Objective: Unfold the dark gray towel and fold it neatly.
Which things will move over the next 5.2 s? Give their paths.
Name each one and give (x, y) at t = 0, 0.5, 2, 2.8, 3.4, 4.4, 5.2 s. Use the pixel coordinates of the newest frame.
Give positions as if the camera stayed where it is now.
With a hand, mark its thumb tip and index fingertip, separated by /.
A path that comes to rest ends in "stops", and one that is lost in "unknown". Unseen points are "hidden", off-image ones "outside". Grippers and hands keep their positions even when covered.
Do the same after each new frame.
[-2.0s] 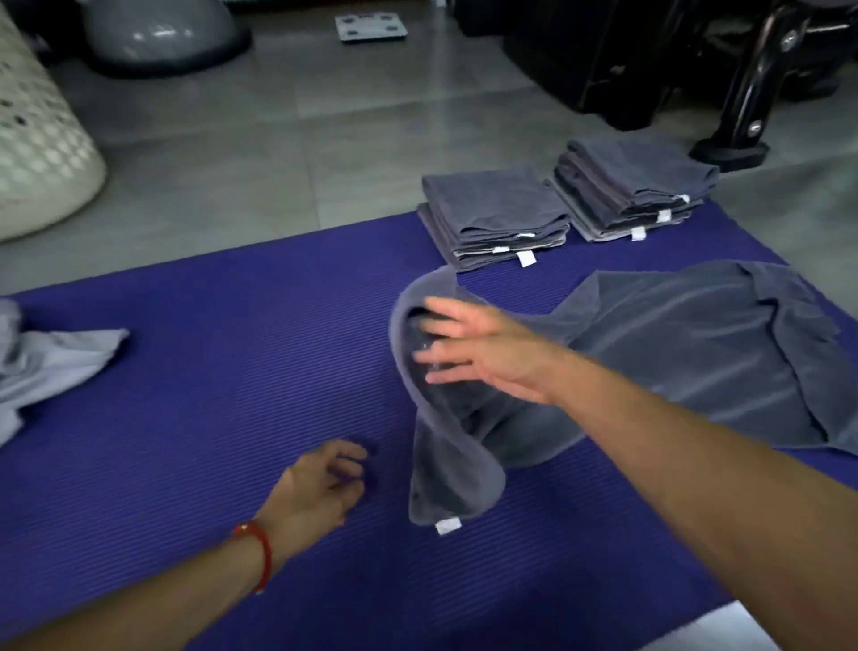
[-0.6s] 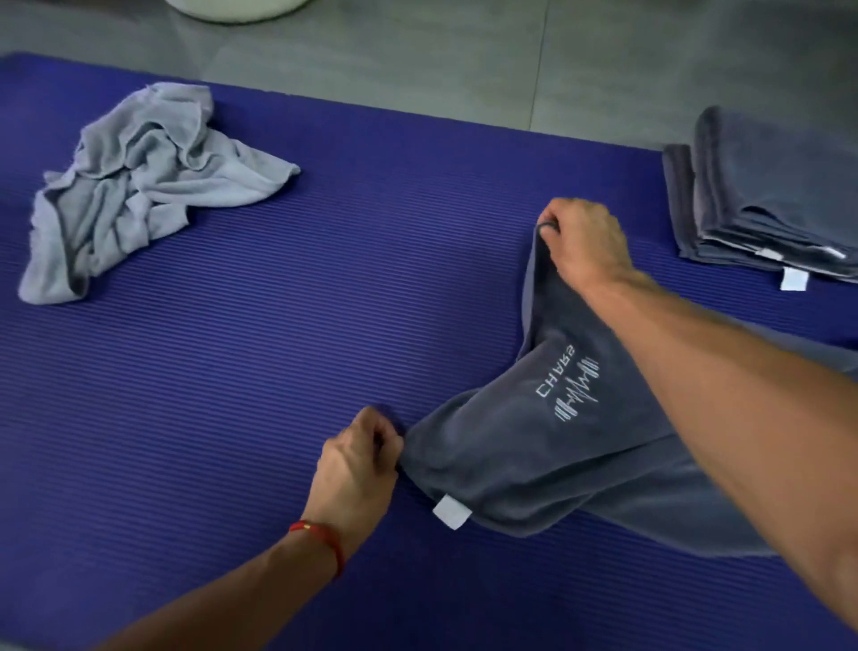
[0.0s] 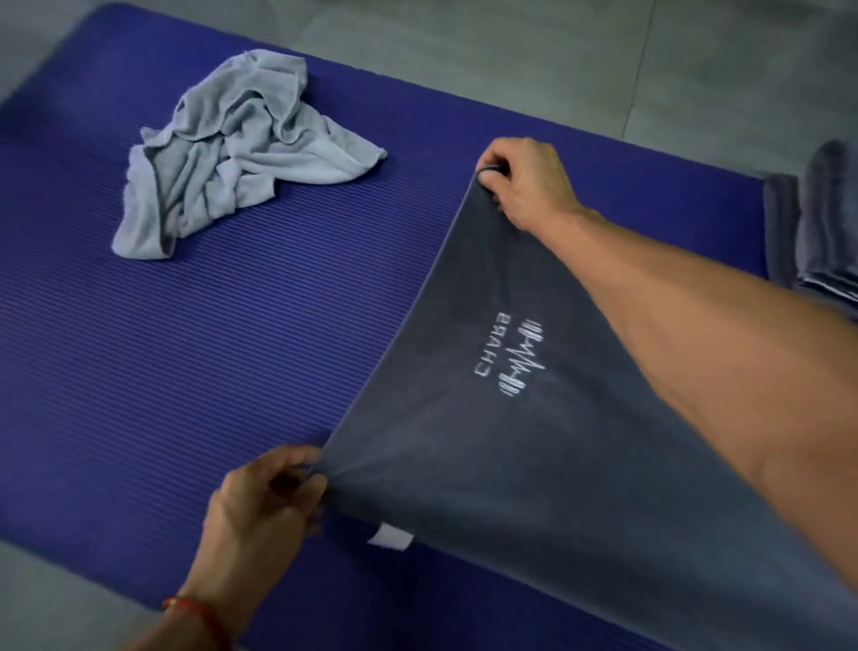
dark gray towel: (603, 463) (553, 453) (647, 487) (665, 508) (598, 475) (725, 506) (660, 496)
left hand: (316, 483)/(331, 467) (212, 432)/(208, 420) (412, 573)/(448, 573) (350, 546)/(362, 498) (740, 544)/(801, 544) (759, 449)/(782, 403) (732, 430)/(772, 397)
right hand: (487, 175)/(482, 178) (382, 247)/(360, 228) outside (627, 640)/(620, 613) outside outside outside

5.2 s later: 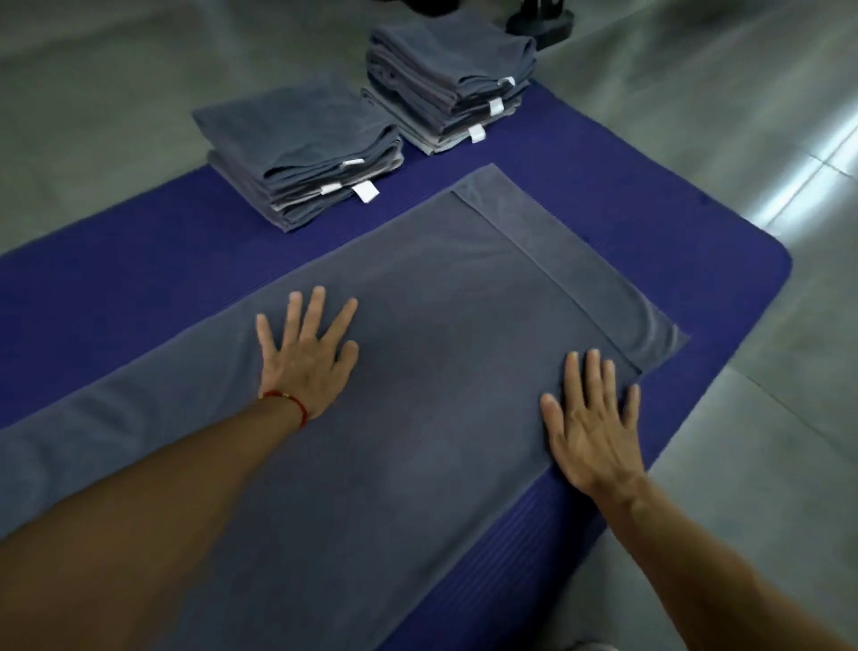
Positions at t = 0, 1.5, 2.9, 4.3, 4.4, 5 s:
dark gray towel: (362, 430) (283, 458) (490, 324) (376, 247) (223, 239) outside
left hand: (350, 340)/(346, 297) outside (496, 159)/(499, 162) outside outside unknown
right hand: (553, 393)/(580, 357) (181, 606)/(166, 605) (676, 325)/(687, 322) (626, 15)/outside outside outside

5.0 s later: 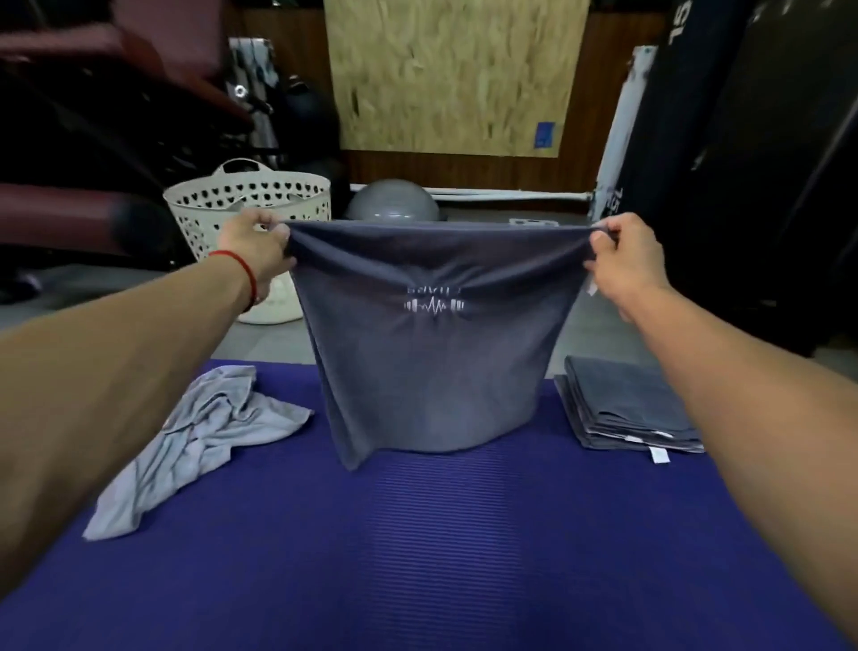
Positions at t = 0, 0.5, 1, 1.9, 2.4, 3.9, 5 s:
dark gray towel: (429, 342) (437, 467) (429, 597) (433, 622) (437, 611) (429, 582) (434, 543)
left hand: (285, 229)/(285, 227) (265, 495)/(273, 496) outside (342, 455)/(329, 439) (342, 451)/(338, 450) outside (294, 544)/(292, 550)
right hand: (595, 234)/(588, 230) (606, 465)/(596, 461) outside (519, 454)/(542, 460) (525, 457)/(528, 454) outside (569, 561)/(582, 575)

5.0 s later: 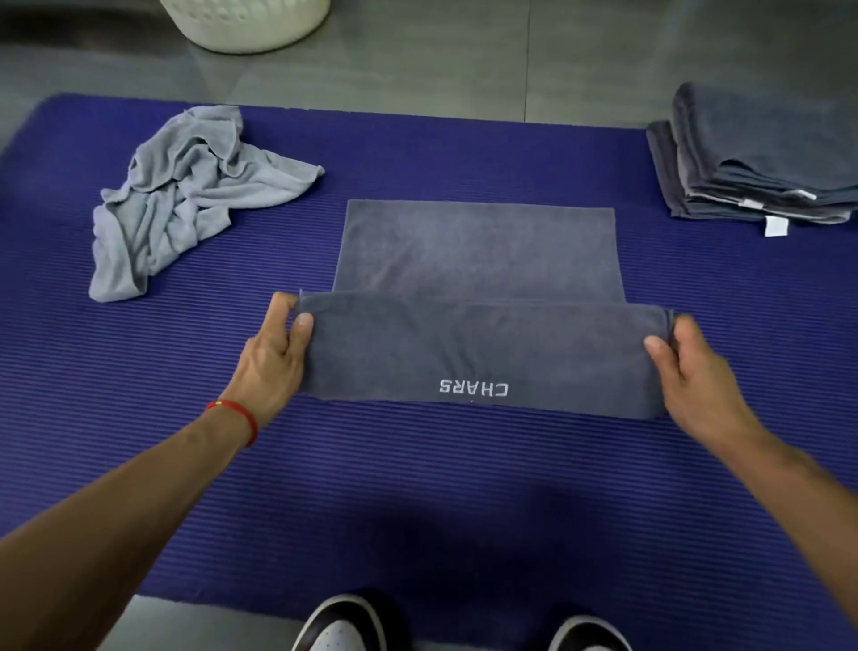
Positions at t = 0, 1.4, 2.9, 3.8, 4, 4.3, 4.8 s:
dark gray towel: (483, 315) (476, 374) (424, 361) (387, 376) (389, 373) (425, 364) (480, 355)
left hand: (313, 312)/(313, 318) (327, 308)/(313, 287) (419, 303)/(430, 302) (342, 312)/(334, 273) (359, 320)/(386, 267) (369, 333)/(376, 318) (413, 350)/(405, 308)
right hand: (647, 338)/(659, 353) (618, 312)/(643, 327) (421, 340)/(411, 334) (443, 385)/(483, 366) (426, 430)/(457, 422) (504, 373)/(526, 352) (531, 369)/(546, 371)

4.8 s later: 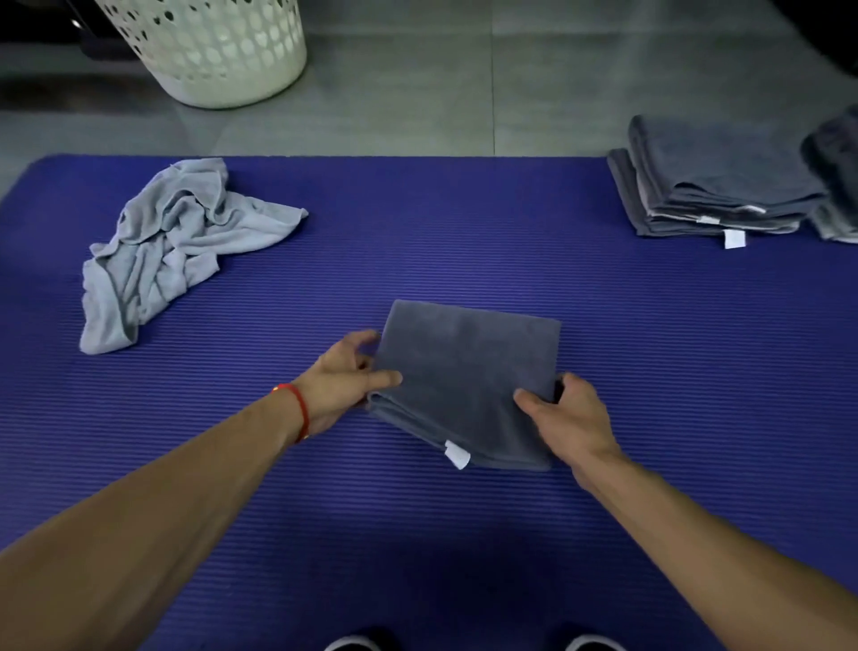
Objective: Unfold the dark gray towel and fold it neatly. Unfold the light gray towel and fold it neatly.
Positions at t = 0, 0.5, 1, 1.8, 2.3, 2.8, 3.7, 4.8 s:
dark gray towel: (466, 380) (631, 385) (768, 149) (726, 148) stops
light gray towel: (174, 242) (174, 242) (174, 242) (174, 242) (174, 242) (114, 217) (411, 311) (475, 321)
left hand: (401, 380)/(392, 339) (573, 353)/(591, 294) (720, 145)/(726, 71) (303, 421)/(307, 403) (177, 443)/(155, 406) (181, 444)/(156, 407) (458, 350)/(462, 336) (365, 281)/(375, 281)
right hand: (517, 390)/(532, 391) (742, 400)/(716, 376) outside (464, 386)/(433, 349) (252, 283)/(228, 267) (303, 264)/(289, 264) (503, 346)/(508, 319) (778, 214)/(745, 213)

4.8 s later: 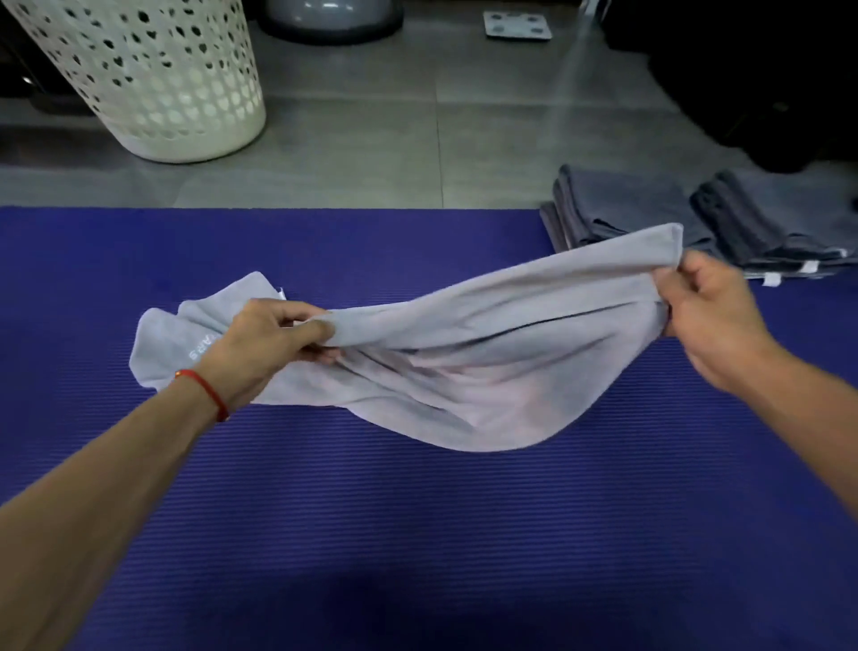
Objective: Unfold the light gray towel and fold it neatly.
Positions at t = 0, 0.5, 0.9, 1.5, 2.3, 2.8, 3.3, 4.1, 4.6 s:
light gray towel: (429, 362) (460, 359) (613, 384) (682, 419) (655, 431) (610, 401) (569, 393) (472, 459) (401, 469)
left hand: (332, 330)/(341, 329) (456, 310)/(458, 301) (583, 156)/(569, 167) (744, 281)/(757, 283) (402, 452)/(444, 397) (422, 308)/(406, 307) (400, 402)/(384, 403) (331, 557)/(327, 529) (111, 569)/(112, 563)
right hand: (657, 268)/(635, 266) (771, 247)/(742, 243) outside outside (677, 463)/(660, 419) (586, 374)/(565, 353) (535, 418)/(512, 396) (384, 326)/(381, 328) (248, 282)/(250, 289)

